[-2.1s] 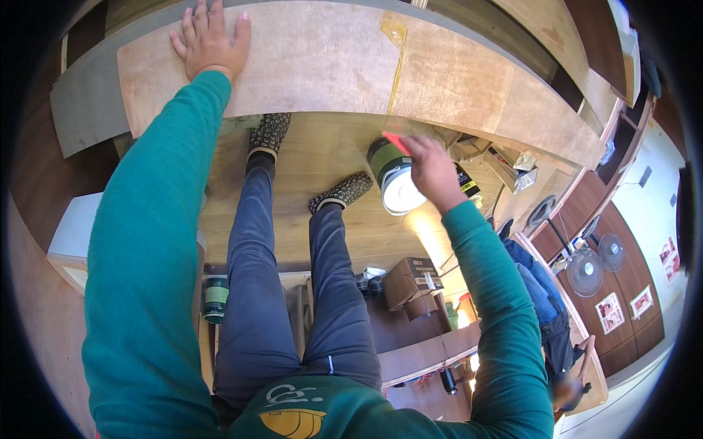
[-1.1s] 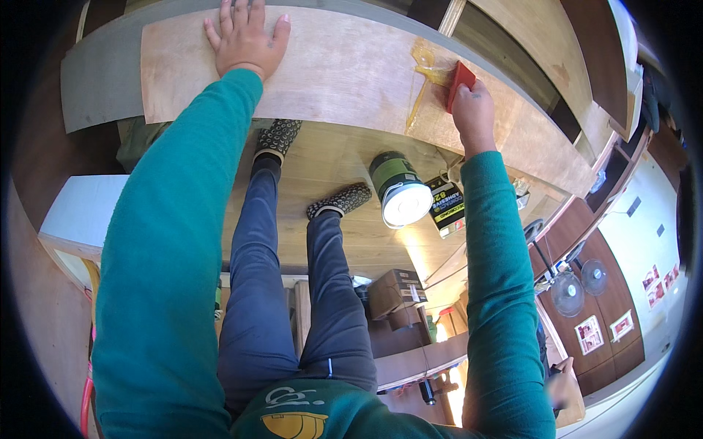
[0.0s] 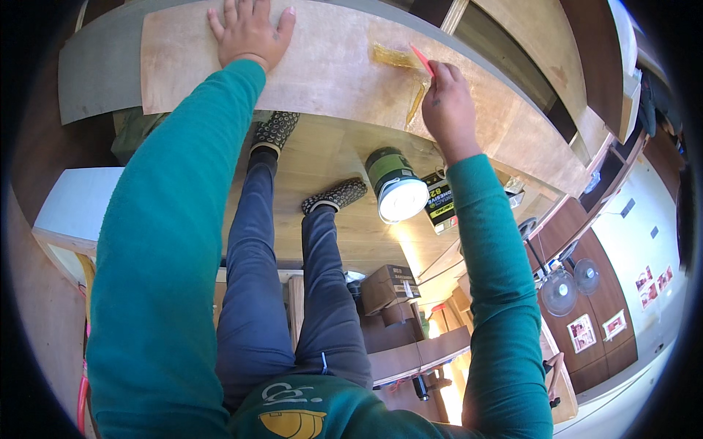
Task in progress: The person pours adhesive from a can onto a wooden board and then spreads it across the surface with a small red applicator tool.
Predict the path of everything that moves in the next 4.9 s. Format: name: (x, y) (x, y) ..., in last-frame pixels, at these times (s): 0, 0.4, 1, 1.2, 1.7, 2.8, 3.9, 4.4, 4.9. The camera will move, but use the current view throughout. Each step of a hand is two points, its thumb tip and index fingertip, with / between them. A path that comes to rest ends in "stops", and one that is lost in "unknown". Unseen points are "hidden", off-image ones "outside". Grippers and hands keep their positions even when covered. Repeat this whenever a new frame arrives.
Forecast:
small red plastic spreader: (423, 61) (407, 98) (400, 89) (402, 79) (422, 81) (397, 56) (371, 54) (379, 72) (382, 85)
left hand: (285, 15)/outside (284, 15)/outside (284, 12)/outside (284, 13)/outside (291, 12)/outside (276, 15)/outside (209, 93)/(197, 60) (290, 113)/(291, 75) (220, 81)/(191, 47)
right hand: (434, 81)/(430, 63) (423, 118)/(415, 97) (403, 114)/(405, 88) (406, 104)/(411, 77) (427, 74)/(423, 76) (413, 74)/(405, 55) (384, 73)/(384, 53) (385, 88)/(384, 71) (385, 102)/(385, 86)

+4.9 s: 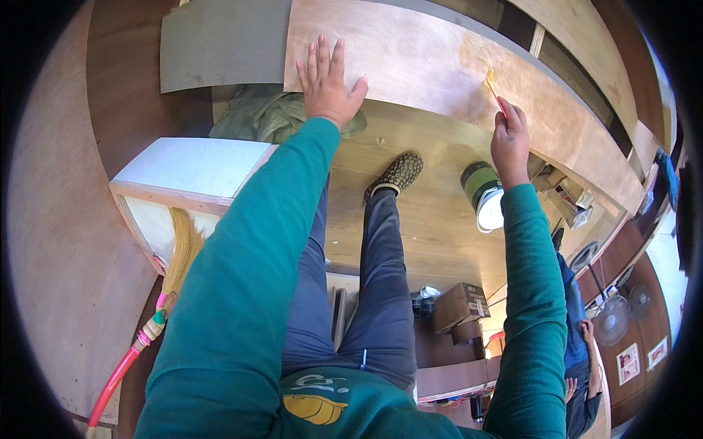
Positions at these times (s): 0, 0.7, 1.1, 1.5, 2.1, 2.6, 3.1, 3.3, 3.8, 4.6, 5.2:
small red plastic spreader: (497, 98) (502, 107) (505, 103) (506, 108) (486, 86) (441, 108) (492, 61) (485, 86) (465, 121) (468, 67) (425, 140)
left hand: (359, 77)/(332, 40) (346, 66)/(327, 37) (429, 119)/(439, 88) (297, 8)/outside (364, 102)/(360, 99) (366, 257)/(368, 258) (369, 255)/(366, 267) (368, 252)/(366, 265) (368, 249)/(367, 261) (373, 254)/(369, 258) (374, 251)/(369, 256)
right hand: (500, 111)/(498, 99) (502, 119)/(502, 105) (506, 117)/(505, 102) (507, 121)/(507, 107) (481, 103)/(489, 83) (448, 129)/(449, 109) (503, 74)/(498, 60) (496, 100)/(490, 86) (472, 134)/(470, 119) (479, 80)/(473, 66) (439, 154)/(432, 137)

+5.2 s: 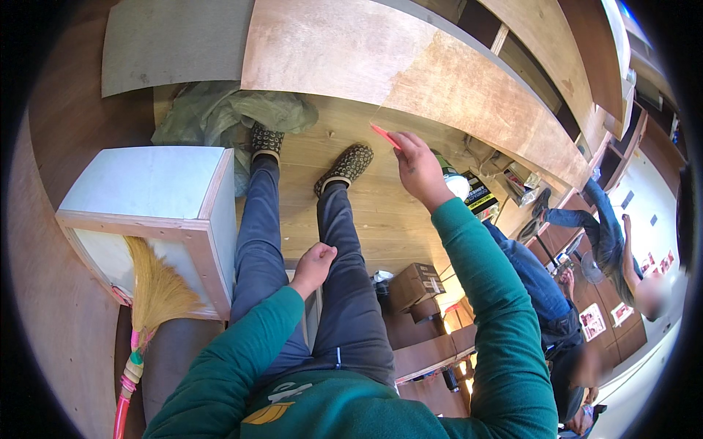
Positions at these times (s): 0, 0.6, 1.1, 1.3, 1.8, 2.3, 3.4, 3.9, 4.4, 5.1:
small red plastic spreader: (386, 136) (416, 85) (435, 65) (433, 39) (399, 40) (420, 40) (407, 20) (437, 42) (390, 94) (399, 38)
left hand: (335, 248)/(330, 253) (334, 247)/(330, 252) (336, 242)/(335, 248) (337, 243)/(336, 248) (337, 238)/(337, 244) stops
right hand: (400, 150)/(393, 133) (424, 103)/(429, 86) (444, 45)/(439, 46) (433, 29)/(436, 33) (408, 57)/(409, 39) (428, 55)/(425, 43) (422, 37)/(415, 21) (448, 55)/(441, 40) (408, 110)/(399, 91) (397, 63)/(404, 34)

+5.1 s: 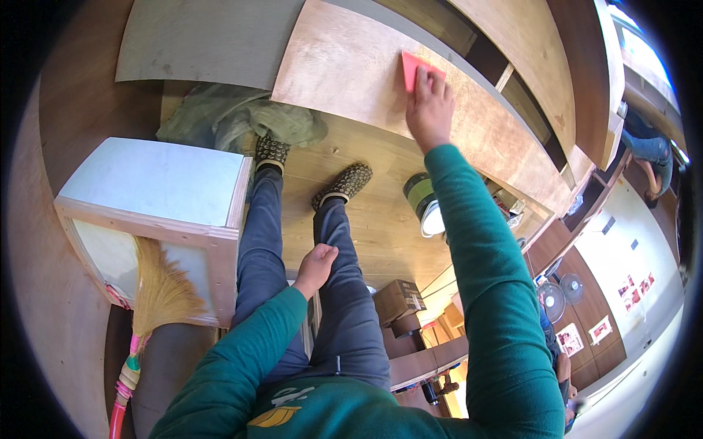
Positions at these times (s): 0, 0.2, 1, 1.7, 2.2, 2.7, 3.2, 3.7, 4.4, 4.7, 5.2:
small red plastic spreader: (417, 70) (417, 92) (390, 37) (396, 50) (397, 56) (363, 151) (372, 74) (377, 56) (409, 90) (368, 115) (404, 78)
left hand: (334, 249)/(332, 253) (337, 247)/(336, 251) (337, 245)/(337, 250) (338, 244)/(337, 248) (338, 244)/(338, 249) (337, 242)/(337, 246) (337, 243)/(336, 247) (338, 242)/(337, 247) (337, 241)/(335, 246) (338, 241)/(336, 245) (343, 236)/(343, 240)
right hand: (412, 93)/(422, 68) (420, 109)/(424, 97) (397, 34)/(391, 37) (409, 64)/(404, 55) (411, 68)/(401, 56) (377, 159)/(369, 143) (373, 97)/(379, 72) (390, 73)/(385, 61) (401, 117)/(409, 91) (380, 131)/(382, 112) (411, 64)/(407, 70)

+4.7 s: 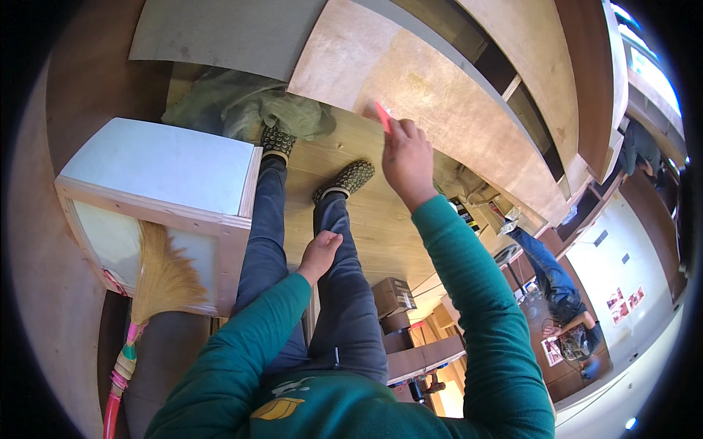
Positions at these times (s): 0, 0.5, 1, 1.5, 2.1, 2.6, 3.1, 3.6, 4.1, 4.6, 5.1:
small red plastic spreader: (383, 116) (420, 83) (386, 5) (401, 54) (343, 95) (398, 64) (483, 144) (326, 118) (386, 216) (392, 270) (394, 282)
left hand: (339, 236)/(336, 240) (345, 232)/(343, 236) (346, 227)/(345, 231) (346, 226)/(345, 232) (345, 227)/(344, 231) (341, 229)/(339, 234) (330, 235)/(327, 244) (315, 245)/(308, 251) (312, 261)/(316, 253) (280, 262)/(275, 247) (315, 235)/(296, 238)
right hand: (393, 133)/(397, 115) (429, 71)/(424, 76) (383, 10)/(382, 11) (402, 67)/(403, 63) (349, 115)/(343, 95) (404, 89)/(400, 68) (478, 147)/(477, 140) (333, 141)/(335, 132) (389, 225)/(387, 219) (393, 278)/(388, 274) (393, 291)/(386, 287)

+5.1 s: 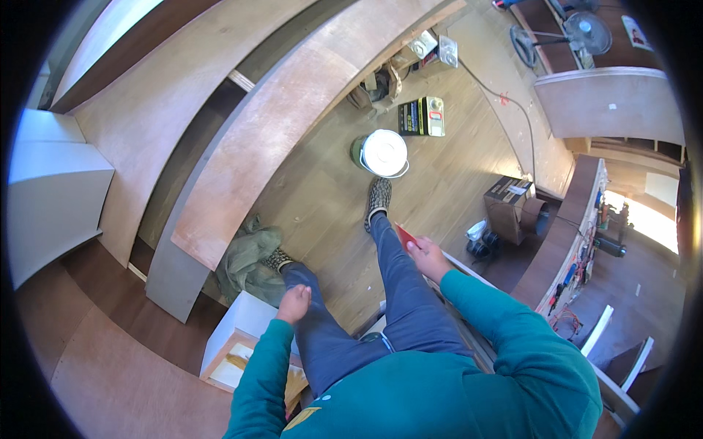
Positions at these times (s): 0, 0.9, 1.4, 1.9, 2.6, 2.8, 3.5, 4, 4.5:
small red plastic spreader: (404, 237) (399, 271) (460, 209) (412, 155) (277, 220) (258, 235) (354, 197) (380, 209) (375, 209)
rectangular metal adhesive can: (421, 117) (421, 117) (440, 123) (445, 185) (275, 284) (239, 305) (159, 315) (176, 291) (177, 286)
left hand: (309, 286)/(307, 298) (432, 132)/(406, 111) (433, 146)/(423, 109) (438, 222)/(430, 174) (311, 304)/(237, 306) (280, 326)/(217, 321) (182, 339)/(153, 321) (182, 314)/(168, 289) (183, 308)/(169, 284)
right hand: (409, 244)/(409, 245) (398, 266)/(391, 273) (466, 212)/(456, 216) (423, 157)/(413, 169) (294, 219)/(288, 229) (279, 242)/(274, 244) (359, 202)/(360, 207) (385, 215)/(386, 218) (380, 215)/(382, 219)

